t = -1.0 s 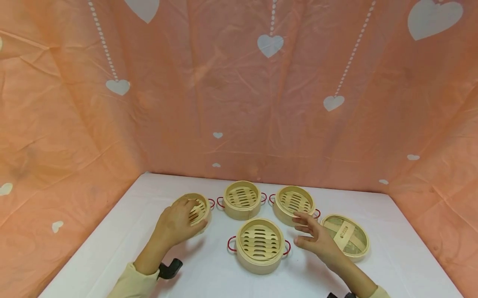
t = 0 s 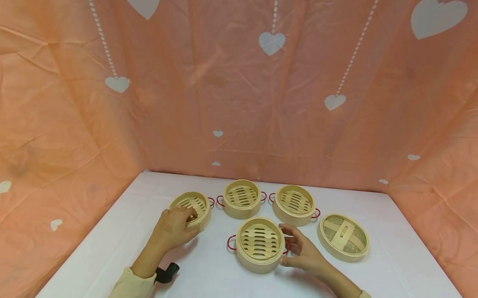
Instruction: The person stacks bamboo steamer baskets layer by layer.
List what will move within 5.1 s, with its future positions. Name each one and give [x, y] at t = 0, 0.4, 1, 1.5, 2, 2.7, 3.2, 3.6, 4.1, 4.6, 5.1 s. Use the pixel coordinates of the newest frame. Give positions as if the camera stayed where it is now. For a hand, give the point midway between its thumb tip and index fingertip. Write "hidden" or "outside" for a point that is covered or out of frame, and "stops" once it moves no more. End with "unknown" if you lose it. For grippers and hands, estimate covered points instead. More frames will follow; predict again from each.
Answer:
bamboo steamer basket with red handles: [190, 211] [191, 211] [191, 210] [193, 207] [196, 206] [207, 205] [220, 206] [229, 209] [240, 213] [249, 218] [256, 224]
left hand: [193, 224] [191, 223] [192, 223] [194, 221] [197, 220] [207, 222] [220, 226] [228, 229] [238, 233] [247, 237] [253, 243]

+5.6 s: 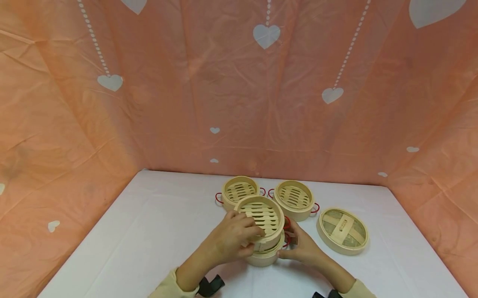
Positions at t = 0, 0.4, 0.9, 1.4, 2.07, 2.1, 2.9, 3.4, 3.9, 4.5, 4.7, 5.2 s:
left hand: [255, 241] [255, 242] [256, 244] [255, 246] [255, 247] [255, 247] [253, 245] [242, 230] [236, 216] [230, 206] [230, 204] [232, 199]
right hand: [274, 234] [275, 234] [275, 236] [275, 236] [275, 236] [275, 236] [277, 228] [275, 223] [273, 223] stops

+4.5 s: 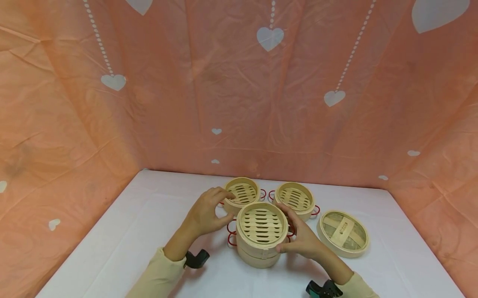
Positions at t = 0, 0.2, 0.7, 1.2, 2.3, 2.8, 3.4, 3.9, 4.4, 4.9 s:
left hand: [231, 207] [231, 204] [233, 199] [236, 201] [240, 206] [241, 207] [244, 206] [244, 207] [242, 204] [236, 200]

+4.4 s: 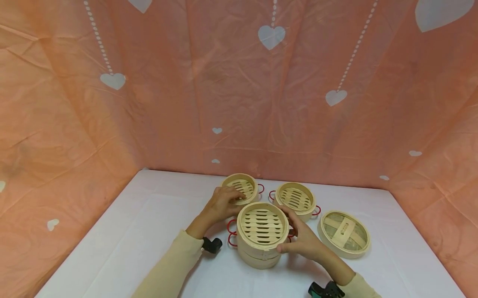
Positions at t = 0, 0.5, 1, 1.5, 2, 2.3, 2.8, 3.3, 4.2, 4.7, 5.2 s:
bamboo steamer basket with red handles: [240, 191] [236, 188] [232, 185] [231, 182] [231, 180] [230, 179] [233, 179] [235, 179] [240, 187] [248, 194] [254, 203]
left hand: [242, 204] [237, 200] [233, 197] [232, 193] [232, 191] [232, 190] [234, 191] [236, 194] [239, 204] [244, 212] [250, 221]

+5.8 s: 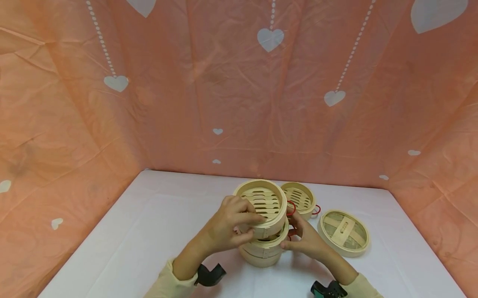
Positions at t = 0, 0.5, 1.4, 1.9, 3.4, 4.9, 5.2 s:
bamboo steamer basket with red handles: [260, 208] [263, 211] [264, 215] stops
left hand: [256, 226] [258, 229] [259, 232] [260, 233] [257, 227] [241, 207] [243, 209]
right hand: [276, 224] [277, 224] [277, 226] [277, 226] [281, 222] [294, 206] [288, 208]

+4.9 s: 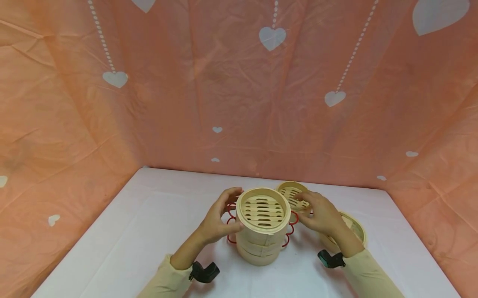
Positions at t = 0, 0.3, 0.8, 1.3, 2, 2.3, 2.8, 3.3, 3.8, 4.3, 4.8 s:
bamboo steamer basket with red handles: [295, 198] [295, 198] [295, 199] [295, 199] [295, 198] [295, 198] [295, 195] [297, 191] [300, 184] [302, 176] [298, 173]
right hand: [293, 205] [287, 207] [285, 209] [283, 210] [282, 209] [282, 209] [284, 206] [289, 198] [294, 192] [297, 185] [296, 183]

